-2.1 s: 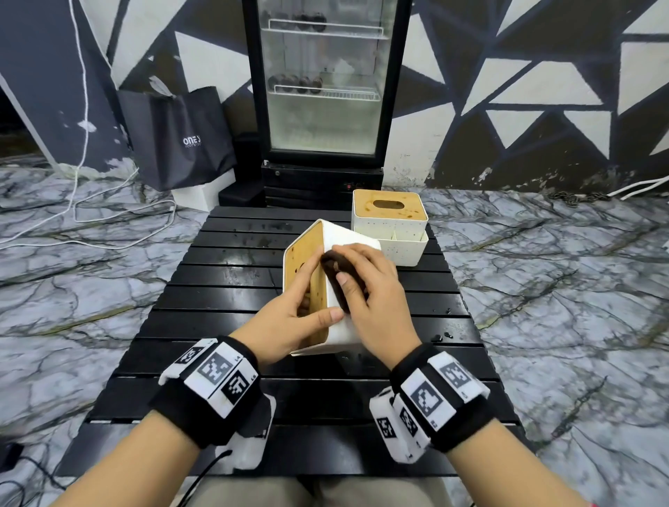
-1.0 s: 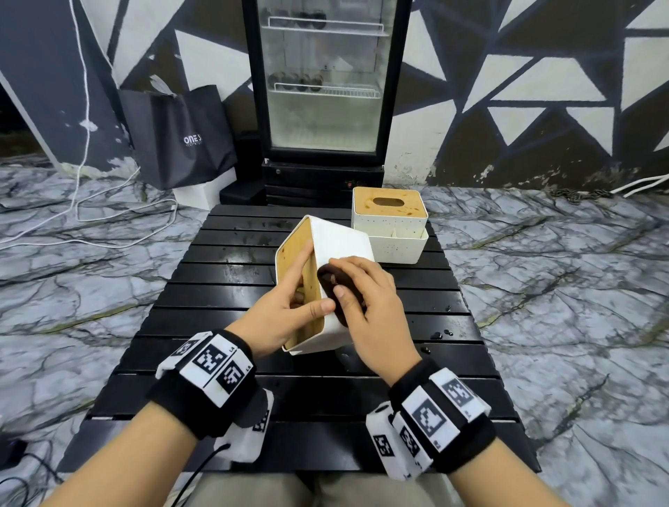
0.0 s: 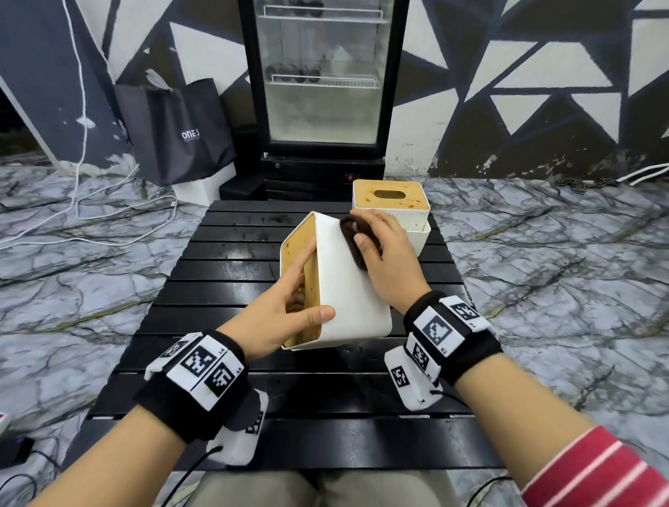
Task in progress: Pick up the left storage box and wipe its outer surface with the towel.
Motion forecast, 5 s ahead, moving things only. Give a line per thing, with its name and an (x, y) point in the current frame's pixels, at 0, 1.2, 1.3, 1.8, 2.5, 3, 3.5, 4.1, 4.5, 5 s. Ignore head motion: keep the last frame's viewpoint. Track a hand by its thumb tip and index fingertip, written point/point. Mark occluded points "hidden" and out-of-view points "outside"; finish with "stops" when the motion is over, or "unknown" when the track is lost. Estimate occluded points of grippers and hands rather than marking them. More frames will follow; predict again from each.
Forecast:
white storage box with wooden lid: (334, 280) (322, 282) (324, 282) (336, 288) (331, 319) (334, 313) (327, 300) stops
dark brown towel: (355, 236) (322, 281) (319, 270) (354, 239) (380, 255) (384, 283) (374, 291) (358, 295) (351, 295) (337, 274)
left hand: (333, 311)/(319, 236) (326, 311)/(306, 238) (328, 315)/(308, 240) (325, 330)/(312, 246) (307, 284)/(307, 236) (328, 298)/(315, 248) (330, 314)/(300, 240) (341, 313)/(313, 239) (336, 316)/(309, 241) (343, 322)/(319, 241)
right hand: (360, 235)/(350, 212) (330, 284)/(319, 256) (329, 272)/(317, 244) (359, 236)/(345, 216) (383, 246)/(373, 222) (385, 275)/(376, 251) (376, 288)/(366, 266) (361, 296)/(352, 271) (356, 298)/(345, 271) (345, 275)/(335, 251)

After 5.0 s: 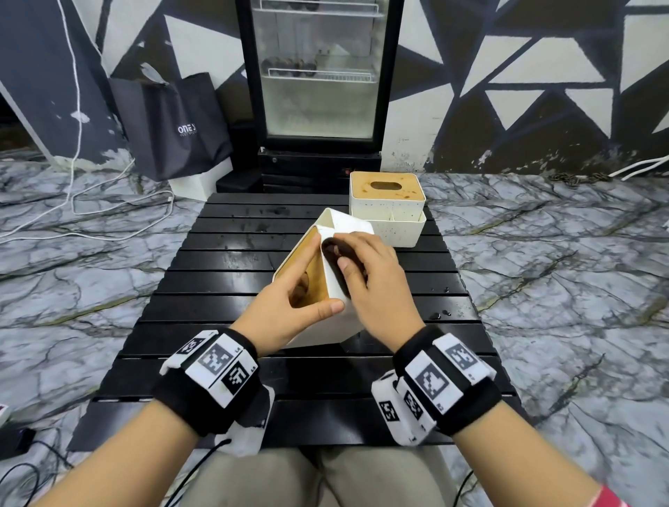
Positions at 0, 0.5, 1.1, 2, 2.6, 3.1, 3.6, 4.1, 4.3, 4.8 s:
white storage box with wooden lid: (326, 280) (326, 280) (332, 278) (333, 278) (340, 278) (343, 282) (343, 282) (344, 281) (344, 282) (334, 279)
dark brown towel: (337, 258) (338, 256) (345, 256) (343, 290) (346, 279) (367, 250) (361, 238) (365, 231) (368, 241) (349, 286)
right hand: (344, 259)/(334, 236) (345, 256)/(335, 234) (352, 260)/(343, 236) (354, 291)/(342, 265) (355, 282)/(346, 255) (373, 245)/(364, 225) (366, 237)/(357, 216) (370, 230)/(361, 209) (375, 243)/(366, 220) (358, 290)/(347, 262)

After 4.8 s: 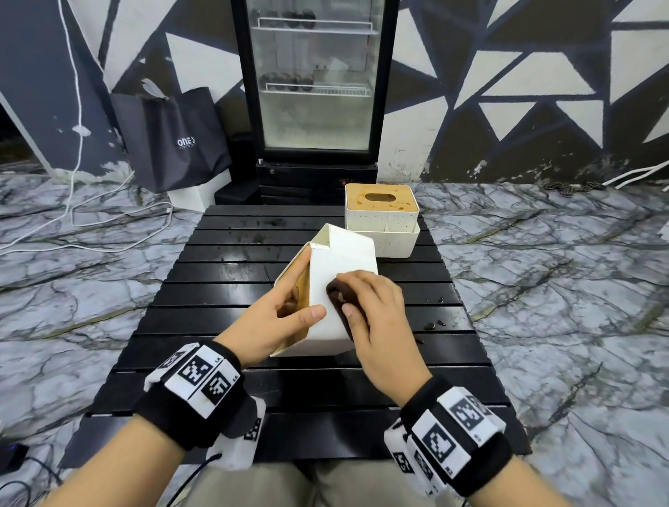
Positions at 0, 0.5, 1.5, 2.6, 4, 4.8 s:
white storage box with wooden lid: (326, 292) (326, 293) (327, 295) (305, 311) (346, 326) (337, 327)
dark brown towel: (341, 298) (328, 302) (343, 257) (331, 267) (388, 275) (357, 289)
left hand: (322, 309)/(309, 244) (327, 314)/(311, 245) (320, 321)/(307, 250) (334, 306)/(296, 225) (328, 338)/(324, 282) (331, 339)/(322, 282)
right hand: (349, 302)/(339, 275) (336, 303)/(325, 275) (350, 257)/(338, 235) (334, 259)/(316, 238) (387, 273)/(374, 251) (365, 291)/(353, 269)

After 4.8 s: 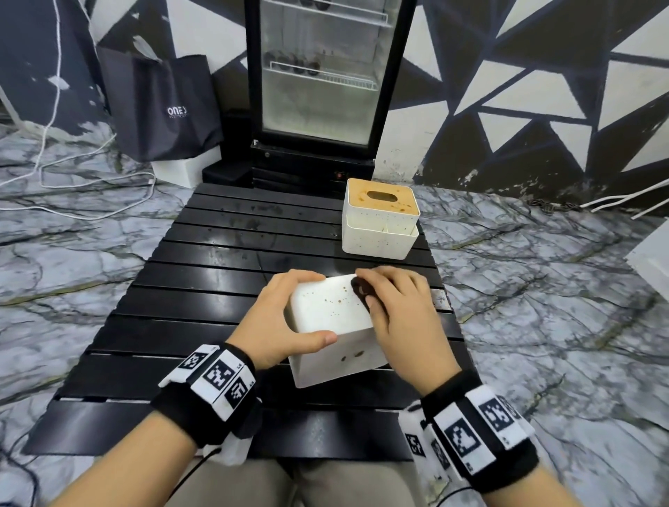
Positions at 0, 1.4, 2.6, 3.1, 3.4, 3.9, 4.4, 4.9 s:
white storage box with wooden lid: (340, 328) (337, 327) (344, 328) (348, 322) (349, 315) (354, 318) (352, 323) (351, 323)
dark brown towel: (363, 291) (354, 280) (378, 265) (346, 302) (363, 274) (366, 295) (357, 305) (350, 317)
left hand: (333, 340)/(328, 280) (332, 343)/(327, 280) (333, 345)/(325, 284) (345, 345)/(326, 280) (350, 335)/(340, 292) (347, 327)/(347, 279) (346, 331)/(349, 283) (341, 336)/(347, 284)
right hand: (372, 294)/(360, 269) (354, 283)/(348, 260) (373, 268)/(366, 247) (348, 303)/(337, 279) (362, 276)/(350, 254) (363, 303)/(350, 281) (357, 308)/(342, 286) (350, 326)/(337, 301)

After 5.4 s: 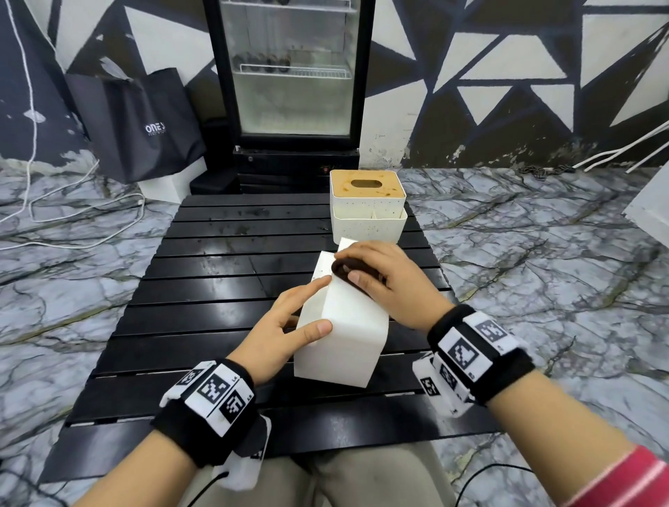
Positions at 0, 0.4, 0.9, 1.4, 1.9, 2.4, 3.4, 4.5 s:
white storage box with wooden lid: (343, 316) (345, 316) (343, 318) (344, 317) (345, 316) (354, 318) (334, 304) (297, 290)
dark brown towel: (351, 271) (356, 242) (345, 300) (343, 292) (364, 246) (418, 283) (411, 291) (327, 266)
left hand: (329, 325)/(331, 276) (330, 326)/(332, 276) (330, 330)/(332, 279) (329, 327)/(330, 276) (330, 328)/(331, 279) (361, 321)/(353, 263) (346, 301)/(313, 244) (293, 271)/(280, 242)
right hand: (350, 273)/(335, 256) (354, 245)/(341, 231) (344, 308)/(327, 287) (343, 295)/(326, 276) (362, 245)/(352, 231) (416, 254)/(407, 248) (413, 261)/(408, 254) (324, 277)/(325, 244)

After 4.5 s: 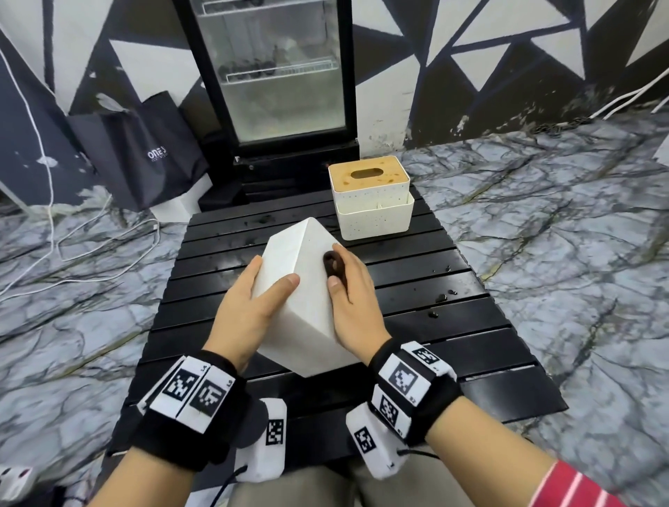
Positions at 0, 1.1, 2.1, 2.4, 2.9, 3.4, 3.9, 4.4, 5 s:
white storage box with wooden lid: (304, 297) (302, 297) (299, 298) (298, 301) (302, 302) (305, 300) (323, 305) (332, 326) (289, 333)
dark brown towel: (334, 267) (337, 266) (307, 294) (307, 282) (327, 247) (333, 279) (347, 235) (388, 264) (362, 296)
left hand: (296, 279)/(282, 250) (288, 278)/(280, 265) (282, 274)/(285, 268) (285, 274)/(285, 267) (300, 279)/(291, 268) (305, 279)/(298, 260) (335, 295)/(314, 244) (317, 345)/(303, 254) (270, 334)/(217, 261)
right hand: (332, 279)/(329, 244) (339, 274)/(335, 246) (304, 306)/(298, 268) (307, 295)/(302, 258) (327, 258)/(323, 229) (329, 286)/(328, 252) (346, 243)/(337, 211) (382, 259)/(365, 237) (355, 295)/(341, 279)

